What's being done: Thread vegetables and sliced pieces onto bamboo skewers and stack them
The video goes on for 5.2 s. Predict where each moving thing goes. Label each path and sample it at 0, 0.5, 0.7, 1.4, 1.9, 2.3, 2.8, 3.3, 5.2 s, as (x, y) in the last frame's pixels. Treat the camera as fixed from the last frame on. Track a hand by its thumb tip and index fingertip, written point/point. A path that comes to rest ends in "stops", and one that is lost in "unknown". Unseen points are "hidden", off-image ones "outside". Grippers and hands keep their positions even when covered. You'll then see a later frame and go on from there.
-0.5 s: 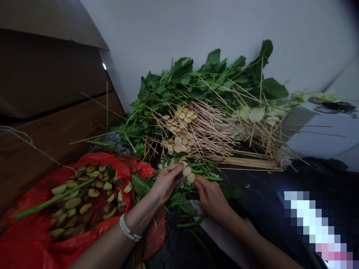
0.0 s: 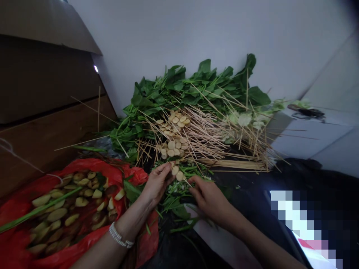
bamboo skewer with potato slices: (180, 176) (191, 142) (185, 131) hidden hidden hidden hidden hidden hidden
small potato slice: (172, 165) (181, 134) (174, 122) hidden hidden hidden hidden hidden hidden
bamboo skewer: hidden hidden hidden hidden hidden (230, 168) (227, 170) (220, 214) (224, 200)
left hand: (173, 164)/(173, 163) (171, 162)/(176, 164) (172, 163)/(176, 165) (180, 168)/(182, 167) (181, 169)/(183, 169) (181, 169)/(182, 169) (180, 168)/(183, 168) (184, 185)/(196, 187) (99, 178)/(101, 177)
right hand: (192, 188)/(189, 188) (212, 157)/(210, 162) (203, 141)/(201, 145) (230, 141)/(227, 142) (228, 164)/(225, 166) (237, 165)/(234, 167) (230, 168)/(223, 166) (193, 203)/(181, 195) (202, 189)/(190, 177)

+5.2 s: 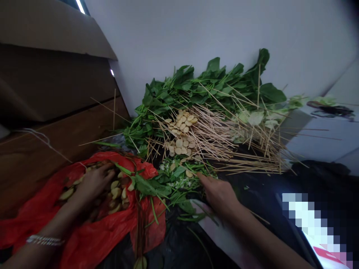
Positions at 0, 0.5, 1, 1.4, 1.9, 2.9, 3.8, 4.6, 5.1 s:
bamboo skewer: (230, 198) (233, 194) (226, 197) (229, 195) (234, 191) (237, 189) (228, 193) (224, 194) (210, 191)
handful of potato slices: (104, 177) (80, 182) (127, 204) (178, 208) (176, 211) stops
pale potato slice: hidden hidden hidden hidden (184, 179) (183, 181) (173, 158) (176, 159) (176, 160)
left hand: (114, 170)/(115, 170) (88, 162)/(91, 165) (147, 172)/(150, 181) (188, 217)/(193, 216) (190, 178)/(189, 188) (185, 184)/(190, 175) (173, 158)/(174, 155) (178, 161)/(177, 158) (179, 158)/(182, 163)
right hand: (208, 186)/(196, 174) (211, 179)/(202, 169) (204, 192)/(193, 179) (207, 184)/(198, 176) (213, 178)/(204, 169) (216, 175)/(207, 166) (213, 185)/(199, 170) (210, 187)/(197, 174) (204, 191)/(195, 180)

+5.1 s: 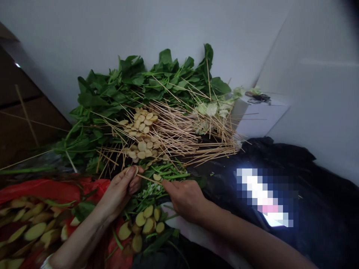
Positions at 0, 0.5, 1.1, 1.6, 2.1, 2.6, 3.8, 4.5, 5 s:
bamboo skewer: (179, 192) (187, 194) (179, 193) (179, 196) (179, 197) (178, 196) (178, 203) (195, 193) (196, 192)
pale potato slice: (136, 170) (151, 176) (129, 176) (131, 175) (134, 175) (128, 175) (137, 177) (135, 179) (127, 171)
left hand: (138, 167)/(144, 172) (150, 175)/(159, 182) (128, 167)/(140, 173) (128, 168)/(140, 174) (133, 170)/(139, 174) (123, 167)/(137, 174) (134, 171)/(141, 179) (137, 171)/(142, 178) (127, 167)/(129, 166)
right hand: (174, 194)/(163, 186) (175, 194)/(160, 182) (176, 195)/(161, 189) (176, 197)/(161, 190) (175, 197)/(161, 190) (175, 198)/(161, 192) (174, 204)/(158, 197) (179, 189)/(165, 186) (179, 189)/(166, 187)

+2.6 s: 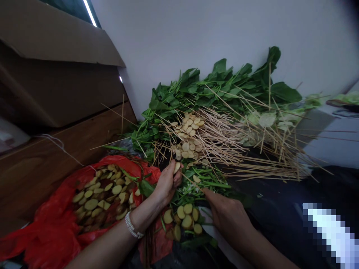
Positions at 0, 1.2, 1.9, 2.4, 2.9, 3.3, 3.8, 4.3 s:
bamboo skewer: (219, 203) (217, 210) (240, 206) (241, 205) (234, 207) (228, 205) (223, 207) (229, 205)
pale potato slice: (177, 167) (183, 171) (183, 173) (176, 163) (180, 165) (181, 168) (188, 175) (174, 160)
left hand: (174, 159)/(183, 168) (182, 165)/(186, 174) (186, 166)/(187, 173) (177, 160)/(178, 159) (178, 165)/(178, 161) (180, 166)/(180, 163) (187, 168)/(187, 168) (172, 159)/(175, 157)
right hand: (215, 203)/(201, 192) (213, 208)/(197, 196) (220, 195)/(206, 187) (221, 196)/(207, 189) (219, 197)/(205, 188) (219, 198)/(205, 190) (216, 200)/(203, 193) (217, 194)/(205, 188)

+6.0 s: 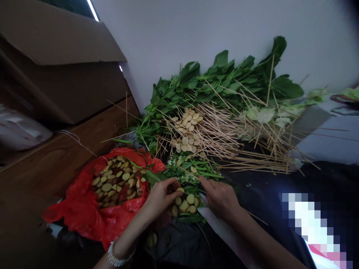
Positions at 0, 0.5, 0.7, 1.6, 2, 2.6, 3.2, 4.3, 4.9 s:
bamboo skewer: (222, 195) (219, 196) (222, 200) (222, 204) (220, 204) (220, 207) (217, 210) (216, 200) (219, 201)
round potato slice: (180, 191) (172, 171) (173, 170) (177, 172) (177, 172) (180, 175) (181, 177) (190, 179) (191, 178)
left hand: (183, 192)/(181, 190) (173, 171)/(173, 168) (173, 171)/(175, 166) (179, 170)/(178, 167) (176, 166)/(182, 175) (180, 168)/(183, 179) (179, 171)/(184, 182) unknown
right hand: (210, 189)/(199, 178) (209, 192)/(195, 181) (209, 193)/(194, 181) (207, 195)/(194, 184) (205, 195)/(192, 185) (204, 198)/(191, 187) (203, 200)/(191, 192) (202, 188)/(198, 193) (202, 186)/(197, 186)

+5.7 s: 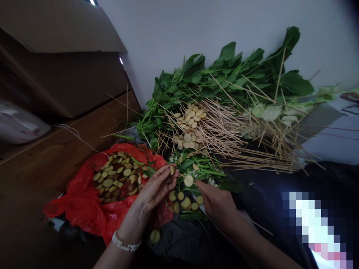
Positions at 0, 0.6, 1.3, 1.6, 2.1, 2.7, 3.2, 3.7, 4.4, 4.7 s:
bamboo skewer: (220, 201) (221, 203) (221, 205) (217, 205) (213, 208) (211, 208) (211, 209) (211, 209) (209, 209) (210, 212)
round potato slice: (188, 180) (188, 182) (188, 181) (187, 182) (187, 184) (186, 185) stops
small potato slice: (172, 170) (174, 171) (178, 171) (178, 172) (180, 176) stops
left hand: (173, 170)/(175, 166) (175, 172)/(176, 168) (182, 171)/(181, 169) (176, 167)/(184, 171) (176, 170)/(184, 177) (177, 172)/(184, 179) (177, 172)/(184, 179) (178, 172)/(185, 179) (172, 170)/(181, 173) (175, 171)/(183, 176)
right hand: (204, 192)/(193, 184) (204, 193)/(193, 185) (204, 194)/(193, 185) (200, 193)/(191, 186) (202, 198)/(190, 187) (201, 199)/(189, 188) (201, 198)/(189, 188) (200, 198)/(189, 190) (195, 199)/(187, 192) (198, 203)/(187, 192)

